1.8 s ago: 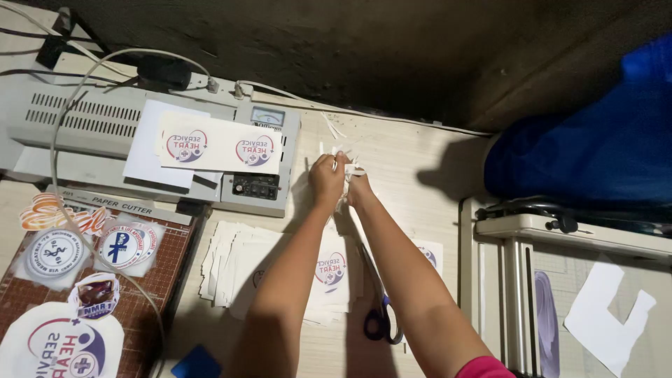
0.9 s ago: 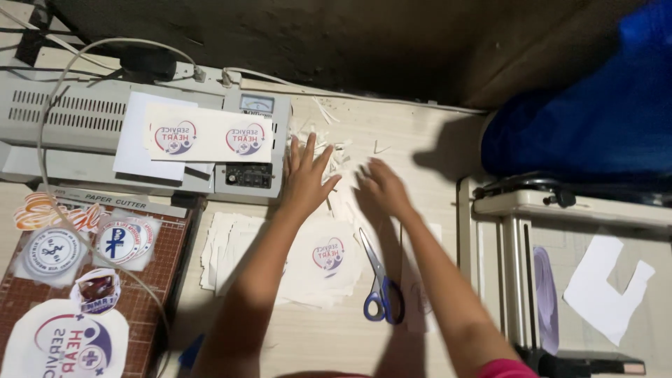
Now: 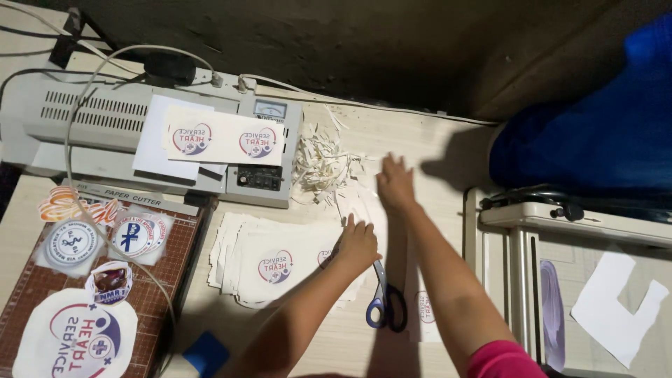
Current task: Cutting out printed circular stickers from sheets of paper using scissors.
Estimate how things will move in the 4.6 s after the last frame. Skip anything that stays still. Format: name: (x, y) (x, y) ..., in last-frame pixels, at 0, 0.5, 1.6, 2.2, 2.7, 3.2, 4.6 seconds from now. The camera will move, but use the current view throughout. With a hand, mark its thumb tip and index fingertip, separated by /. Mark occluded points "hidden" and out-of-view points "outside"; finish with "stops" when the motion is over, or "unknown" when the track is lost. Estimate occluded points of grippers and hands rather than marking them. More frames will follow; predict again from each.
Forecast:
blue-handled scissors: (383, 288) (383, 288) (383, 288) (383, 288) (381, 289) (379, 280) (385, 317)
sheet with two Service Heart logos: (301, 259) (301, 259) (301, 306) (300, 322) (299, 281) (296, 273) (318, 318)
left hand: (379, 258)/(370, 238) (296, 240)/(287, 226) (271, 297)/(246, 283) (328, 301)/(334, 287) (299, 268)/(299, 257) (291, 264)/(300, 254) (310, 291)/(321, 276)
right hand: (379, 175)/(384, 158) (379, 245)/(384, 235) (326, 302)/(325, 274) (339, 296)/(333, 278) (377, 315)/(390, 306) (381, 307)/(394, 282) (375, 359)/(370, 315)

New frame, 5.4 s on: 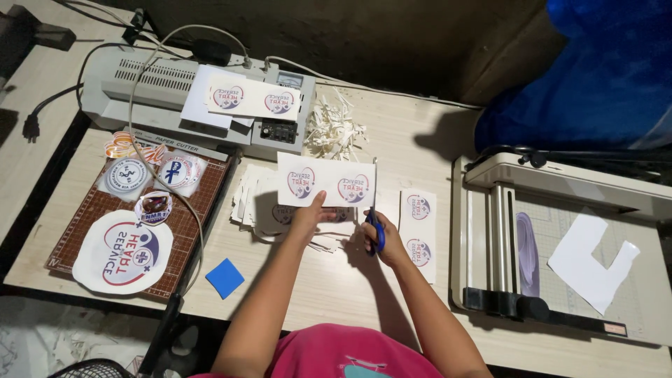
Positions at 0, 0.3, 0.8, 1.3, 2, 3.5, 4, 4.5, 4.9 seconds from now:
blue-handled scissors: (374, 212) (391, 198) (399, 184) (361, 249) (371, 233) (389, 220) (380, 224) (411, 188) (408, 188)
sheet with two Service Heart logos: (327, 184) (332, 199) (362, 186) (334, 145) (355, 163) (370, 192) (360, 203) (343, 223) (333, 194)
left hand: (324, 193)/(326, 197) (325, 213)/(326, 209) (343, 200)/(340, 197) (318, 171)/(316, 178) (337, 187)/(337, 185) (354, 210)/(356, 208) (345, 216)/(345, 213) (321, 215)/(325, 212) (349, 209)/(345, 231)
right hand: (364, 224)/(364, 213) (379, 211)/(380, 196) (381, 198)/(398, 179) (364, 280)/(349, 245) (360, 253)/(357, 234) (375, 212)/(375, 197) (369, 216)/(365, 209) (391, 207)/(397, 186) (384, 200)/(394, 182)

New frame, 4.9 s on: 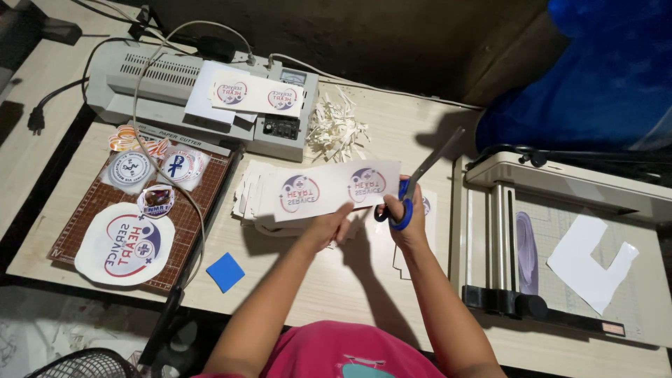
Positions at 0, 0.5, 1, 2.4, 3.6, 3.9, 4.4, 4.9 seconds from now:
blue-handled scissors: (411, 185) (379, 223) (377, 218) (389, 193) (372, 221) (373, 226) (381, 229) (388, 229)
sheet with two Service Heart logos: (335, 190) (320, 177) (322, 179) (345, 158) (358, 153) (358, 156) (366, 170) (372, 185)
left hand: (351, 205)/(346, 227) (334, 178)/(335, 199) (337, 182)/(336, 202) (333, 171)/(331, 178) (344, 166)/(342, 175) (345, 170)/(346, 176) (353, 182)/(356, 184) (359, 196)/(361, 198)
right hand: (386, 197)/(396, 179) (379, 255)/(366, 217) (370, 241)/(365, 219) (373, 209)/(378, 195) (361, 239)/(359, 225) (362, 237)/(362, 228) (370, 230)/(369, 216) (373, 221)/(372, 206)

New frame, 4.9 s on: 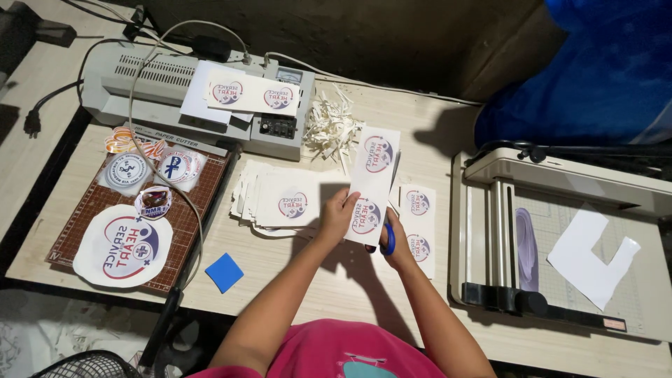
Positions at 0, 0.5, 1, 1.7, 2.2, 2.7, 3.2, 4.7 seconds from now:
blue-handled scissors: (387, 228) (389, 224) (388, 219) (440, 218) (442, 222) (433, 216) (349, 197) (316, 198)
sheet with two Service Heart logos: (372, 185) (372, 194) (371, 198) (416, 225) (418, 231) stops
sheet with two Service Heart logos: (310, 203) (310, 203) (310, 203) (310, 203) (310, 203) (310, 203) (310, 203) (276, 210)
left hand: (358, 195)/(360, 198) (359, 203)/(360, 205) (358, 206)/(356, 210) (399, 236)/(398, 233) (391, 229)/(406, 213) (378, 215)/(383, 207) (280, 203)/(258, 190) (264, 213)/(251, 206)
right hand: (372, 220)/(372, 205) (376, 213)/(376, 198) (376, 207)/(373, 197) (426, 224)/(438, 208) (429, 227)/(442, 215) (432, 237)/(443, 214) (353, 213)/(355, 184) (327, 222)/(320, 191)

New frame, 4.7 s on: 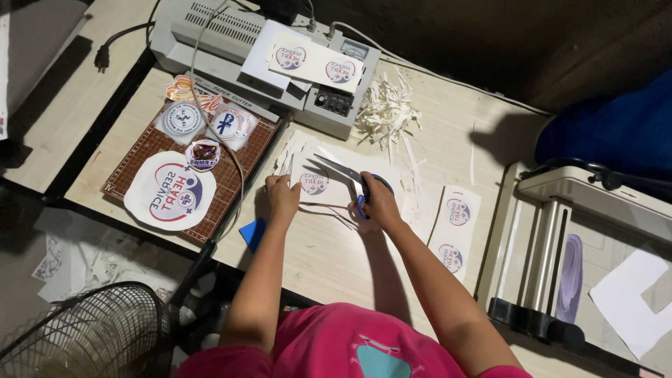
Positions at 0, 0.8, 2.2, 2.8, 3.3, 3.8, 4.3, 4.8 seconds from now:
blue-handled scissors: (357, 180) (376, 177) (419, 210) (418, 209) (429, 200) (432, 201) (450, 190) (461, 171)
sheet with two Service Heart logos: (334, 187) (336, 182) (374, 144) (381, 145) (389, 156) (390, 161) (385, 195) (416, 178)
left hand: (301, 184)/(289, 176) (298, 178)/(297, 174) (361, 156)/(366, 159) (367, 156)/(371, 164) (373, 164)/(375, 169) (375, 169)/(377, 175) (366, 193)/(364, 198) (389, 192)/(389, 193)
right hand: (363, 206)/(363, 172) (364, 195)/(377, 166) (414, 237)/(406, 201) (403, 225)/(406, 206) (413, 216)/(415, 198) (417, 213)/(416, 197) (444, 204)/(432, 184) (430, 174)/(451, 160)

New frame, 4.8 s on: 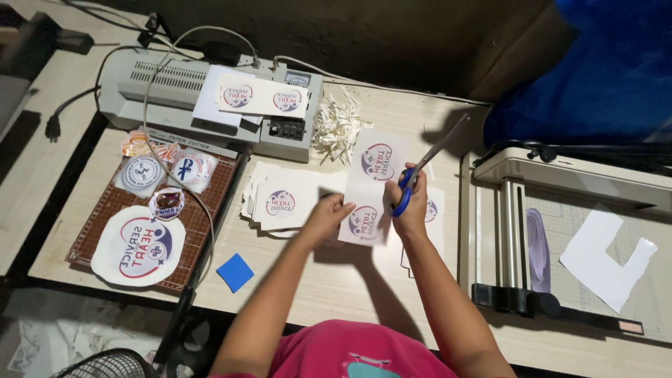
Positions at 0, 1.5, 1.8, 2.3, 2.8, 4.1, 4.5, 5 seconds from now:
blue-handled scissors: (414, 175) (376, 261) (375, 259) (380, 253) (384, 242) (401, 210) (412, 187) (412, 175)
sheet with two Service Heart logos: (372, 190) (362, 187) (362, 186) (369, 183) (372, 183) (380, 193) (358, 210) (343, 174)
left hand: (355, 207)/(355, 209) (340, 207)/(340, 209) (342, 208)/(344, 211) (348, 203)/(350, 205) (352, 202)/(355, 203) (360, 210)/(360, 208) (333, 213)/(334, 208) (344, 207)/(348, 206)
right hand: (387, 184)/(403, 167) (364, 274)/(363, 259) (361, 270)/(364, 257) (364, 244)/(368, 230) (367, 231)/(374, 210) (385, 204)/(390, 189) (409, 190)/(396, 191) (390, 180)/(402, 167)

